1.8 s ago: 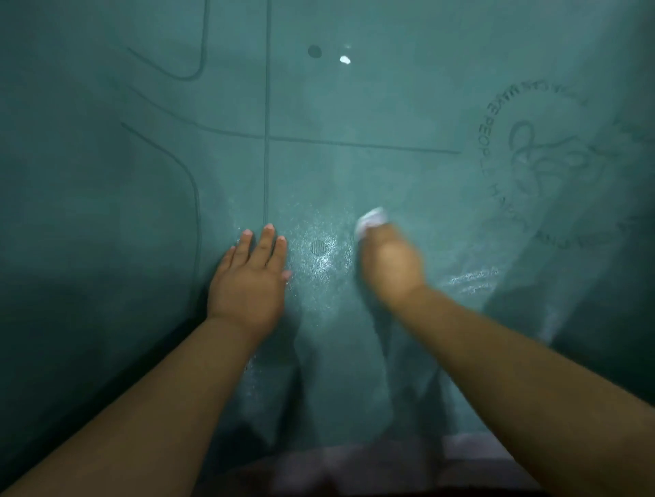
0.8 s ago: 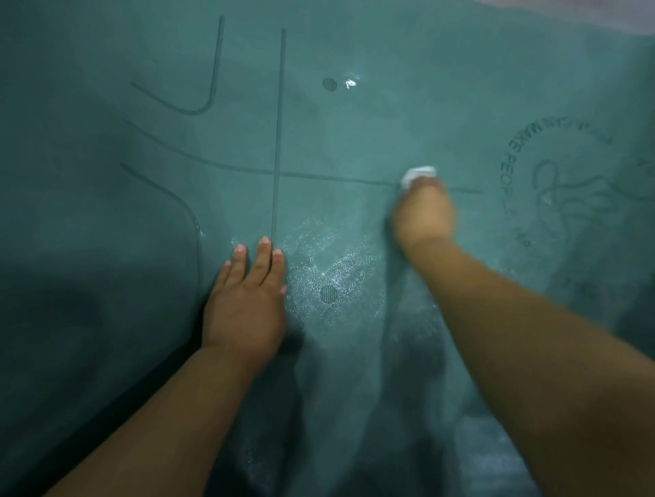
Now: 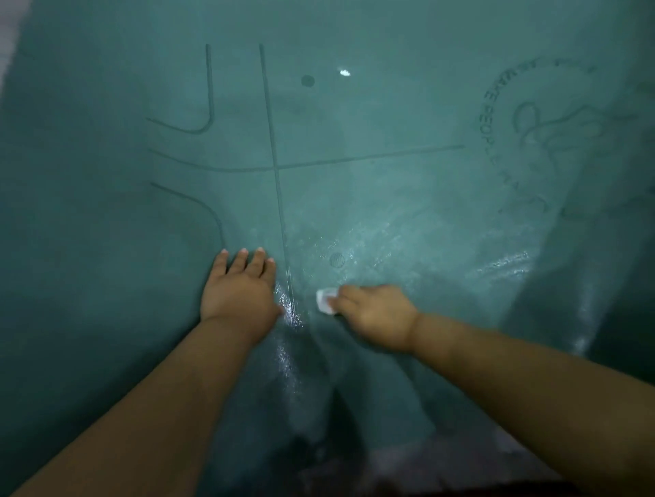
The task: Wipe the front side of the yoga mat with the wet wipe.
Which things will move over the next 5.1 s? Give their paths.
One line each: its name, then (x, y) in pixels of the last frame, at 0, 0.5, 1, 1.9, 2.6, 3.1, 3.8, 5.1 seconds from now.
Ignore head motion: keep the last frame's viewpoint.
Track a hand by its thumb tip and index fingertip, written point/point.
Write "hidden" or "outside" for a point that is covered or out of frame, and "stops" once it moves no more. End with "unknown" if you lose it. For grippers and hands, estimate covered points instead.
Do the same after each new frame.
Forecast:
green yoga mat: (348, 205) (348, 205) (348, 205) (419, 186) (423, 113) (598, 101) (473, 186) (473, 186)
white wet wipe: (327, 300) (335, 425) (415, 381) (440, 404) outside outside (643, 292) (503, 135)
left hand: (287, 300)/(272, 249) (281, 389)/(284, 326) (285, 472)/(295, 374) (274, 396)/(281, 373) (316, 399)/(337, 332) (562, 350)/(637, 312) (470, 407)/(451, 365) (386, 223)/(348, 175)
right hand: (354, 306)/(343, 296) (363, 457)/(350, 436) (431, 397)/(418, 377) (424, 454)/(413, 383) unknown

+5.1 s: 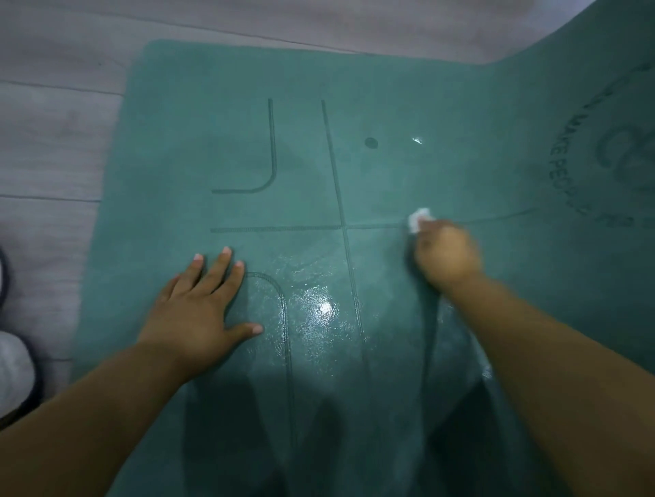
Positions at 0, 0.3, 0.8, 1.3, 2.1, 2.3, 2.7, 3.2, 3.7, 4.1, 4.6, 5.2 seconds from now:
white wet wipe: (420, 219) (280, 289) (312, 284) (319, 317) (461, 304) (384, 347) (488, 364) (521, 402) (446, 460) outside outside outside
left hand: (269, 322)/(241, 251) (266, 311)/(241, 252) (263, 310)/(242, 258) (264, 312)/(244, 260) (264, 373)/(251, 312) (268, 430)/(255, 358) (251, 475)/(244, 393) (252, 470)/(248, 390) (254, 472)/(252, 389) (247, 493)/(242, 404) outside/(145, 470) outside
right hand: (421, 229)/(413, 225) (298, 305)/(278, 282) (319, 316)/(306, 284) (320, 353)/(313, 319) (465, 316)/(461, 297) (379, 379)/(384, 335) (483, 381)/(473, 352) (523, 437)/(505, 416) outside/(432, 444) outside outside outside

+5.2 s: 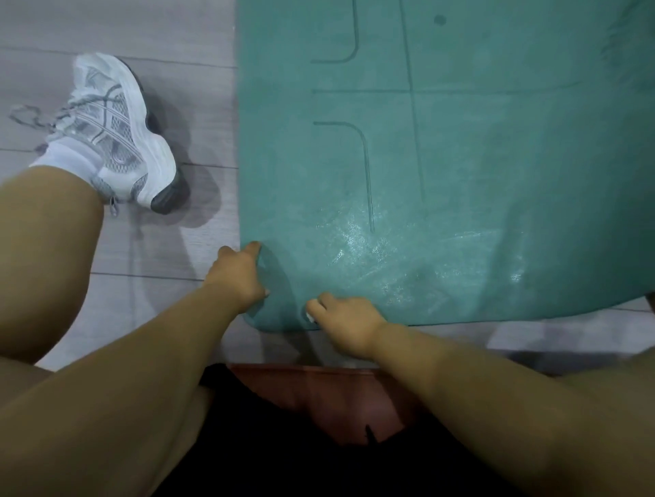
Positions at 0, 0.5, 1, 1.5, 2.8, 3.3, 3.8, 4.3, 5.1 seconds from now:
white wet wipe: (310, 314) (289, 313) (277, 276) (299, 226) (304, 185) (272, 154) (260, 125) (248, 116) (316, 170)
left hand: (271, 292)/(257, 244) (256, 250)/(253, 215) (253, 234)/(255, 218) (252, 214)/(253, 186) (264, 152)/(271, 121) (259, 152)/(270, 101) (254, 116)/(264, 97) (242, 109)/(248, 87) (243, 172)/(245, 158)
right hand: (330, 316)/(315, 303) (304, 320)/(295, 306) (296, 287)/(280, 272) (312, 239)/(300, 223) (315, 191)/(305, 187) (285, 160)/(274, 153) (273, 137)/(263, 120) (262, 127)/(249, 112) (315, 191)/(314, 173)

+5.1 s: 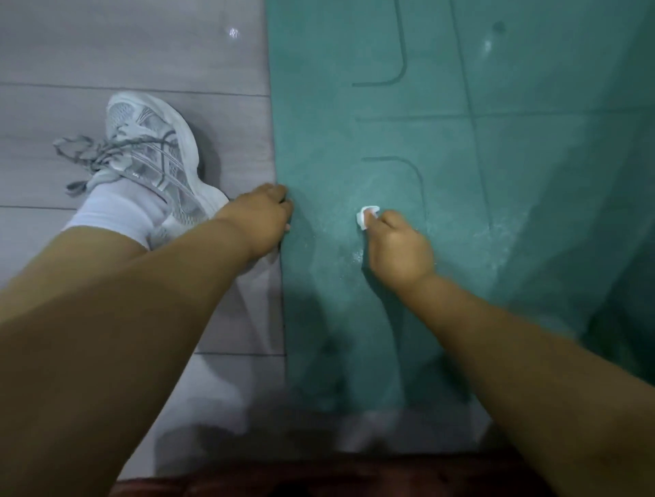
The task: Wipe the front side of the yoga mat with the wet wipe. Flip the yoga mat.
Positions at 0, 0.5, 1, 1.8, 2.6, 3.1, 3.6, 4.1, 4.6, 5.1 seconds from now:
green yoga mat: (471, 174) (471, 174) (471, 174) (471, 174) (582, 133) outside outside hidden outside outside
white wet wipe: (367, 216) (374, 285) (380, 336) (429, 372) hidden hidden hidden hidden hidden hidden
left hand: (281, 223)/(281, 203) (268, 298)/(285, 258) (291, 333)/(292, 307) (321, 328)/(313, 264) (236, 242)/(257, 223) unknown
right hand: (368, 243)/(363, 219) (385, 300)/(368, 274) (388, 349)/(369, 333) (445, 378)/(418, 352) (448, 410)/(429, 347) unknown

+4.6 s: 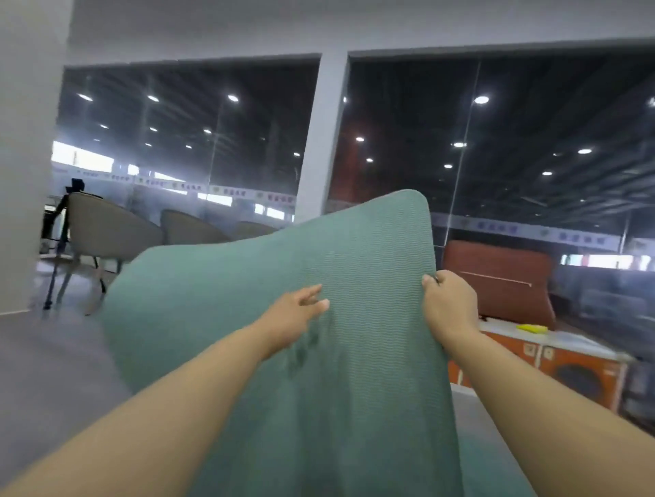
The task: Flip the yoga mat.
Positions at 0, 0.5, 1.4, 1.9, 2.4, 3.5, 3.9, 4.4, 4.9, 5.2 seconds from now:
green yoga mat: (307, 354) (470, 434) outside outside outside outside outside outside outside outside
left hand: (334, 303)/(330, 285) outside/(563, 482) outside outside outside outside outside outside outside outside
right hand: (436, 276)/(434, 296) outside outside outside outside outside outside outside unknown

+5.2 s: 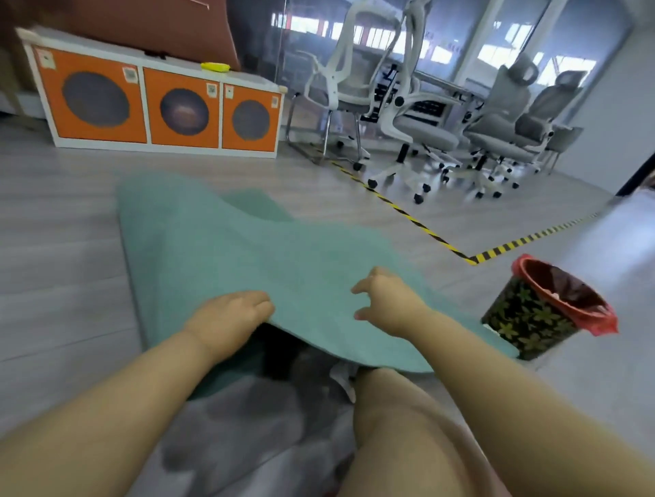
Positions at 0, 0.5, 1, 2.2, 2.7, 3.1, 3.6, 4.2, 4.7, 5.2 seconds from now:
green yoga mat: (287, 272) (270, 267) (250, 254) (244, 238) (222, 262) (245, 278) (215, 249) outside outside outside
left hand: (253, 326)/(252, 327) (155, 356)/(185, 310) (83, 310)/(97, 273) (51, 172)/(79, 150) (86, 205)/(119, 175) (105, 288)/(126, 254) outside/(0, 198) unknown
right hand: (352, 314)/(352, 285) (340, 292)/(339, 287) (341, 293)/(340, 290) (342, 240)/(347, 235) (241, 156)/(214, 95) (316, 248)/(314, 244) (273, 262)/(274, 239) outside outside outside

